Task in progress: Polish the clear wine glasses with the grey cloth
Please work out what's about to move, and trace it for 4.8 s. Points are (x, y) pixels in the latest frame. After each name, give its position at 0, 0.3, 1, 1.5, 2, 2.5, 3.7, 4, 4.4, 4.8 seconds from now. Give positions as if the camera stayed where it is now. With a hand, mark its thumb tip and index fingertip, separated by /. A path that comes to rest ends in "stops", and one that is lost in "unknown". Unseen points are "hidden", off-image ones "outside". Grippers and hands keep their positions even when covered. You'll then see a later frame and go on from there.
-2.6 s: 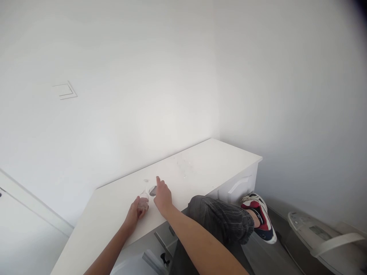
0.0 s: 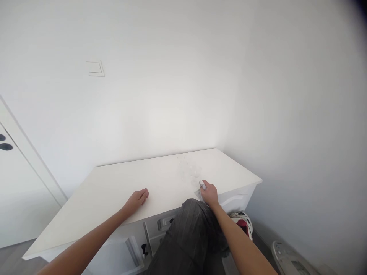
grey cloth: (202, 188) (200, 189) (200, 188) (201, 187) (200, 182) (200, 187) (201, 184) (199, 184) (186, 188) (166, 190)
clear wine glass: (196, 178) (196, 178) (196, 178) (196, 178) (196, 178) (195, 171) (193, 169) (192, 169) (179, 173) (156, 177)
clear wine glass: (186, 173) (186, 173) (186, 173) (186, 173) (186, 173) (186, 173) (185, 166) (184, 167) (169, 171) (145, 177)
clear wine glass: (183, 163) (183, 163) (183, 163) (183, 163) (183, 163) (183, 163) (183, 159) (182, 160) (167, 163) (143, 169)
clear wine glass: (192, 166) (192, 166) (192, 166) (192, 166) (192, 166) (192, 166) (191, 159) (189, 159) (175, 163) (152, 168)
left hand: (147, 192)/(145, 200) (148, 194)/(144, 201) (147, 192)/(144, 198) (147, 191)/(144, 198) (149, 186)/(148, 186) (178, 181)/(178, 173) (186, 177)/(186, 174) (185, 178)/(184, 176) (171, 183)/(172, 179) (149, 189)/(151, 181)
right hand: (202, 186)/(201, 187) (202, 186)/(201, 188) (202, 185)/(200, 187) (202, 184)/(201, 182) (197, 182)/(201, 177) (191, 181)/(195, 171) (191, 179)/(189, 171) (189, 180)/(188, 172) (177, 185)/(174, 176) (155, 189)/(153, 180)

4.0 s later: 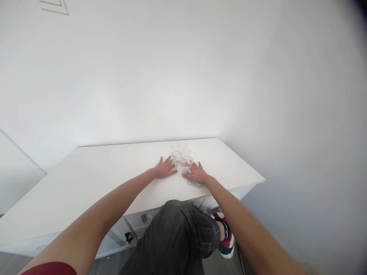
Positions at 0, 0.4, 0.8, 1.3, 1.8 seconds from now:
grey cloth: (192, 179) (177, 182) (153, 183) (123, 187) (116, 190)
clear wine glass: (186, 163) (169, 167) (141, 170) (105, 175) (99, 179)
clear wine glass: (176, 160) (157, 164) (126, 169) (85, 179) (80, 181)
clear wine glass: (175, 150) (156, 154) (125, 159) (82, 169) (75, 172)
clear wine glass: (184, 150) (166, 153) (137, 158) (100, 165) (94, 168)
left hand: (177, 171)/(177, 167) (160, 175)/(162, 170) (133, 181)/(137, 170) (97, 192)/(103, 181) (92, 193)/(98, 182)
right hand: (182, 173)/(182, 163) (166, 179)/(165, 167) (139, 182)/(139, 170) (105, 190)/(106, 176) (101, 192)/(107, 173)

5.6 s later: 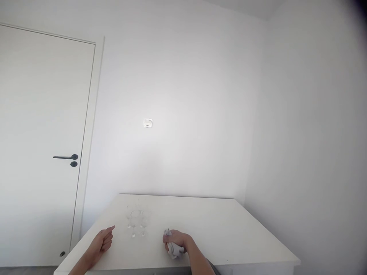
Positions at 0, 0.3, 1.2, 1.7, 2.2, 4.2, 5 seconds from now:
grey cloth: (174, 246) (168, 244) (179, 226) (179, 228) hidden (187, 223) (175, 223)
clear wine glass: (143, 224) (143, 224) (143, 224) (143, 224) (143, 224) (178, 220) (172, 223)
left hand: (116, 228)/(101, 239) (117, 229)/(102, 240) (128, 242)/(112, 252) (134, 239)/(134, 246) (147, 223)/(145, 223) (167, 228)/(167, 227) (163, 222)/(158, 231)
right hand: (162, 240)/(166, 244) (164, 227)/(162, 236) (181, 221)/(182, 222) (179, 226)/(179, 222) unknown

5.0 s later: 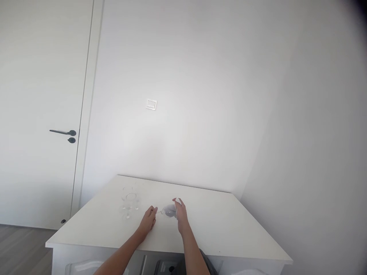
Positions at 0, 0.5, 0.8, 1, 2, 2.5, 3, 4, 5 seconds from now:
right hand: (175, 201)/(174, 203) (173, 202)/(172, 203) (168, 207)/(166, 205) (168, 206)/(166, 206) (171, 203)/(172, 206) (169, 206)/(169, 204) unknown

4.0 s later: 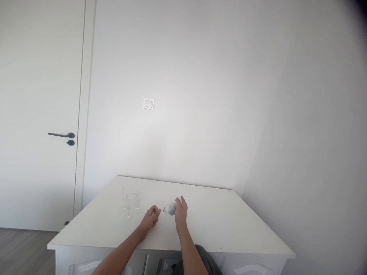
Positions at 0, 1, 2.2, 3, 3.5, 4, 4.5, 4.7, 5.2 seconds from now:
left hand: (161, 208)/(155, 214) (161, 208)/(156, 216) (162, 207)/(156, 215) (161, 206)/(155, 214) (161, 206)/(155, 214) (161, 206)/(157, 213) (164, 210)/(159, 217) (165, 212)/(161, 219) (169, 221)/(166, 229)

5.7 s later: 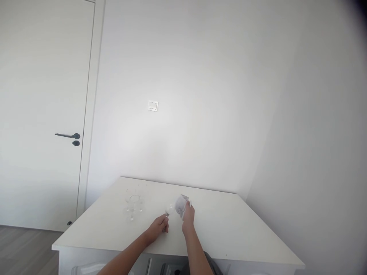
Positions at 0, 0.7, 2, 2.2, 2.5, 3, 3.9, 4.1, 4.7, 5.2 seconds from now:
grey cloth: (175, 211) (172, 210) (175, 202) (170, 203) (173, 205) (177, 198) (173, 199) (167, 202) (174, 210) (169, 201)
clear wine glass: (171, 209) (170, 212) (170, 208) (169, 210) (171, 209) (166, 206) (164, 205) (164, 208) (172, 213) (164, 206)
left hand: (169, 217)/(167, 226) (169, 218)/(166, 230) (169, 217)/(166, 229) (170, 217)/(168, 227) (170, 217)/(167, 229) (166, 212)/(164, 223) (165, 212)/(163, 222) (168, 215)/(165, 224) (171, 221)/(164, 233) (165, 212)/(164, 221)

